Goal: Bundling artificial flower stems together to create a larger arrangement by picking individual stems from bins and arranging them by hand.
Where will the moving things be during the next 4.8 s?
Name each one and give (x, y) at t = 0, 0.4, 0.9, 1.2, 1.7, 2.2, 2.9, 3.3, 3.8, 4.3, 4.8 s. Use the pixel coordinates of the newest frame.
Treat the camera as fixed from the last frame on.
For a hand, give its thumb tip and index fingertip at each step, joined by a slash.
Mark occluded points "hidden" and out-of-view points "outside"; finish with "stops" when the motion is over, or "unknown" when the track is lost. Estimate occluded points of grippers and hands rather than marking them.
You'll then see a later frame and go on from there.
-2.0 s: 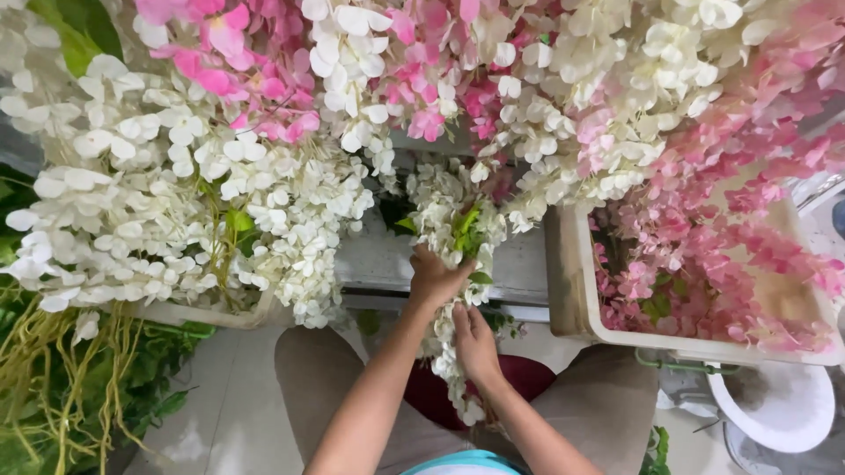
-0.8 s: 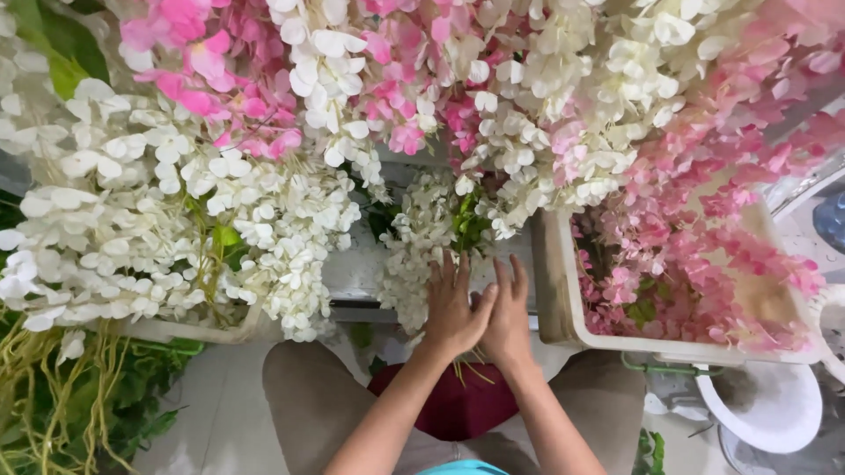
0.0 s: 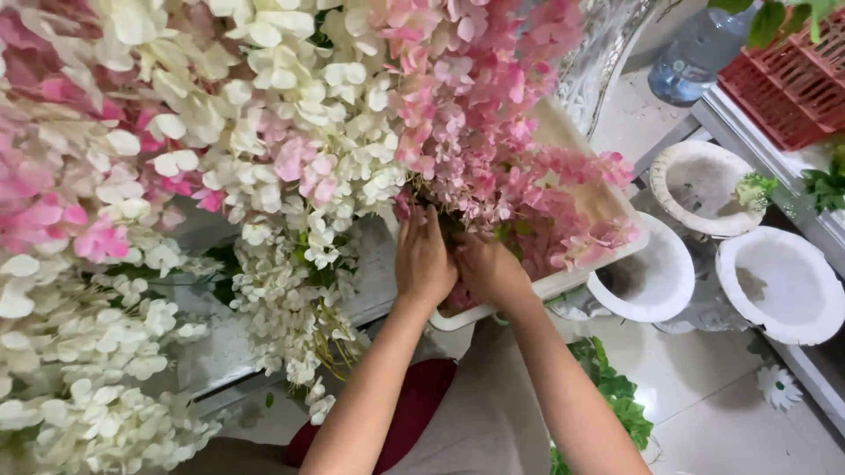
pink and white artificial flower bunch: (508, 218) (507, 224) (501, 218) (489, 214) (476, 216) (472, 211) (475, 201) (474, 211) (451, 211) (452, 213) (459, 208)
left hand: (448, 252)/(433, 207) (449, 240)/(453, 216) (453, 224)/(456, 214) (457, 251)/(460, 257) (433, 336)/(445, 348) (416, 310)/(406, 280) (419, 301)/(428, 314) (416, 309)/(429, 291) (392, 326)/(387, 360) (379, 270)/(404, 271) (360, 245)/(371, 236)
right hand: (459, 263)/(458, 239) (454, 273)/(460, 271) (466, 247)/(466, 254) (500, 229)/(494, 219) (479, 251)/(481, 234) (474, 244)/(476, 234) (480, 238)/(494, 212) (476, 245)/(488, 216) (457, 235)/(460, 201) (394, 270)/(396, 252) (500, 228)/(568, 205)

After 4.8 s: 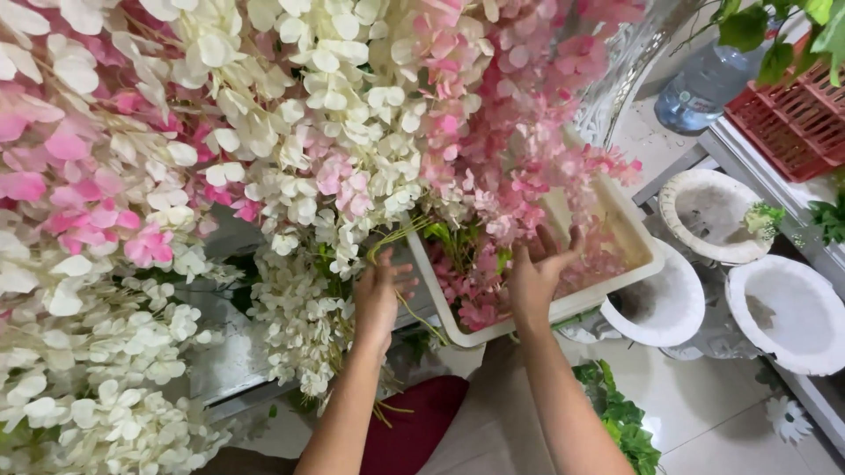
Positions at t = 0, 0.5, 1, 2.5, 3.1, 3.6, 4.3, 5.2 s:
pink and white artificial flower bunch: (473, 227) (469, 232) (473, 205) (495, 196) (478, 195) (466, 212) (493, 273) (445, 324)
left hand: (381, 258)/(391, 251) (405, 280)/(419, 278) (441, 272)/(454, 297) (457, 312)/(456, 303) (433, 267)/(450, 277) (452, 258)/(456, 268) (488, 366)/(470, 387) (447, 364)/(441, 309)
right hand: (514, 246)/(578, 226) (452, 286)/(459, 287) (467, 244)/(473, 242) (524, 199)/(540, 160) (493, 275)/(500, 224) (448, 319)/(447, 309) (528, 287)/(533, 289) (415, 310)/(429, 314)

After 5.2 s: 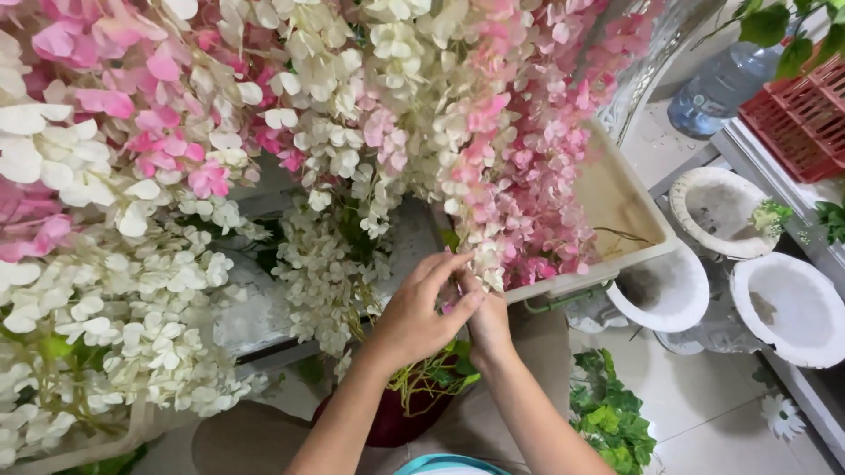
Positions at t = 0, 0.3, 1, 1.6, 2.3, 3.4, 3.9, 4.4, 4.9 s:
pink and white artificial flower bunch: (478, 270) (475, 271) (443, 274) (417, 308) (361, 291) (266, 310) (237, 326) (222, 337) (253, 313)
left hand: (484, 298)/(475, 255) (487, 269)/(451, 253) (428, 287)/(407, 249) (437, 347)/(374, 296) (332, 336)/(313, 300) (194, 342)/(189, 302) (158, 335)/(149, 317) (163, 320)/(150, 285) (140, 289)/(203, 290)
right hand: (450, 256)/(457, 268) (452, 296)/(457, 283) (467, 271)/(455, 278) (426, 252)/(411, 262) (425, 270)/(431, 320) (306, 314)/(354, 344) (260, 310)/(257, 321) (304, 316)/(290, 311) (337, 392)/(345, 393)

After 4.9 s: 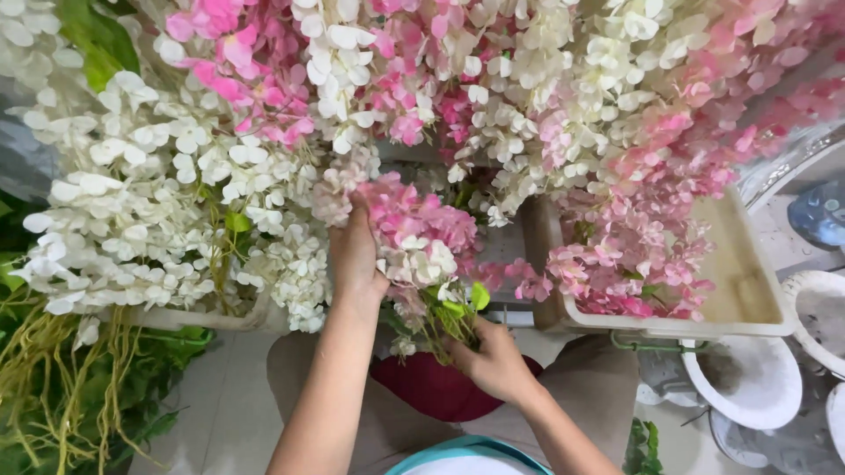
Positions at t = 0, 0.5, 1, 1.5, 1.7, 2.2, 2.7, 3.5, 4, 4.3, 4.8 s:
pink and white artificial flower bunch: (412, 244) (425, 249) (448, 251) (429, 273) (437, 299) (427, 299) (434, 313) (414, 305) stops
left hand: (350, 192)/(391, 210) (366, 190)/(390, 185) (441, 287)/(441, 218) (492, 301)/(474, 296) (491, 301)/(470, 300) (505, 297)/(494, 278) (516, 301)/(490, 281) (470, 318)/(469, 313) (462, 341)/(448, 343) (462, 324)/(441, 315) (481, 310)/(472, 305)
right hand: (447, 339)/(451, 343) (470, 353)/(474, 371) (514, 303)/(509, 302) (527, 332)/(542, 263) (524, 288)/(553, 262) (522, 302)/(522, 294) (542, 287)/(537, 278) (509, 300)/(519, 335) (505, 333)/(520, 340) (517, 311)/(521, 331) (528, 321)/(525, 297)

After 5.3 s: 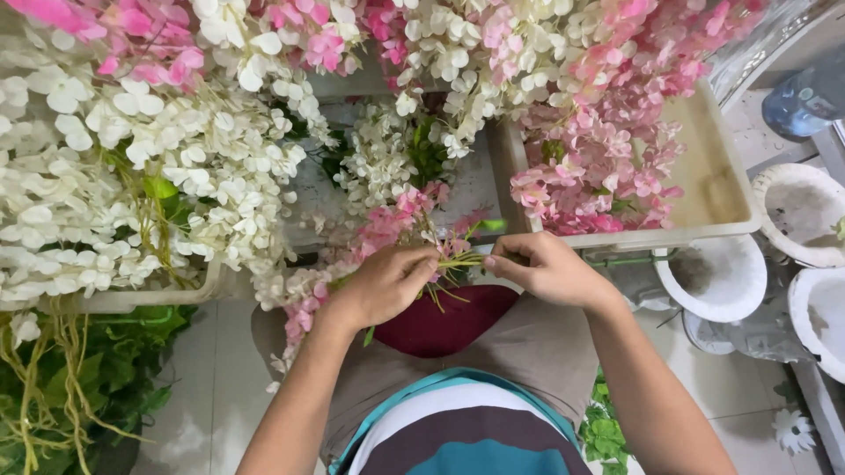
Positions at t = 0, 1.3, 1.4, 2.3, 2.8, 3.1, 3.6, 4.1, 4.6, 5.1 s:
pink and white artificial flower bunch: (359, 264) (354, 267) (350, 262) (344, 272) (345, 277) (347, 277) (343, 279) stops
left hand: (430, 258)/(447, 265) (414, 266)/(409, 284) (404, 249)/(402, 275) (447, 256)/(439, 267) (444, 256)/(460, 246) (457, 253)/(446, 252) (462, 273)/(457, 275) (456, 279)/(460, 280) (459, 279)/(462, 276) (455, 270)/(450, 273)
right hand: (488, 263)/(495, 280) (492, 264)/(499, 279) (493, 254)/(501, 275) (496, 251)/(481, 258) (489, 244)/(481, 240) (507, 243)/(492, 273) (474, 259)/(472, 261) (472, 264)/(477, 264) (474, 263)/(477, 264) (506, 247)/(505, 233)

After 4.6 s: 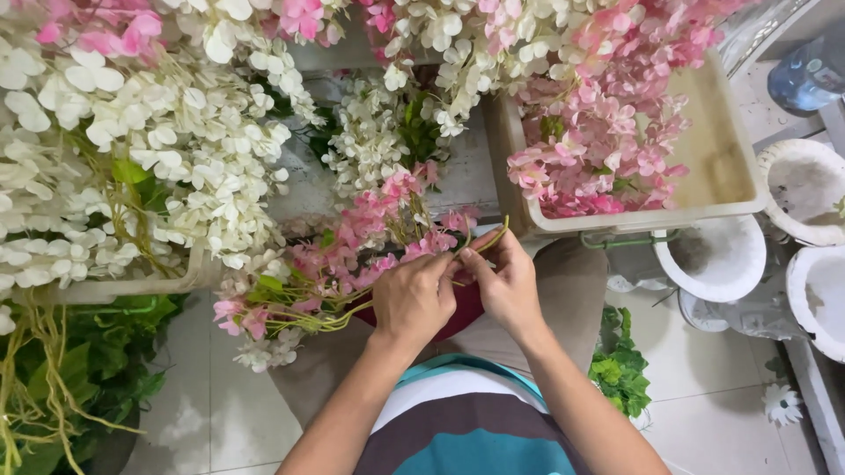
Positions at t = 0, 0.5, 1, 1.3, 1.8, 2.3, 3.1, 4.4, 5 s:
pink and white artificial flower bunch: (330, 270) (327, 271) (333, 271) (341, 266) (339, 266) (335, 265) (332, 260) (377, 258) (381, 232)
left hand: (452, 266)/(455, 263) (447, 257)/(442, 260) (445, 259)/(444, 262) (456, 267)/(454, 270) (456, 254)/(454, 264) (457, 261)/(459, 264) (433, 278)/(405, 289) (348, 278)/(382, 223) (364, 277)/(303, 179)
right hand: (468, 249)/(471, 250) (501, 231)/(500, 217) (472, 245)/(461, 226) (470, 246)/(461, 201) (472, 239)/(494, 223) (483, 231)/(486, 191) (464, 277)/(470, 255) (475, 289)/(478, 288) (476, 280)/(453, 259)

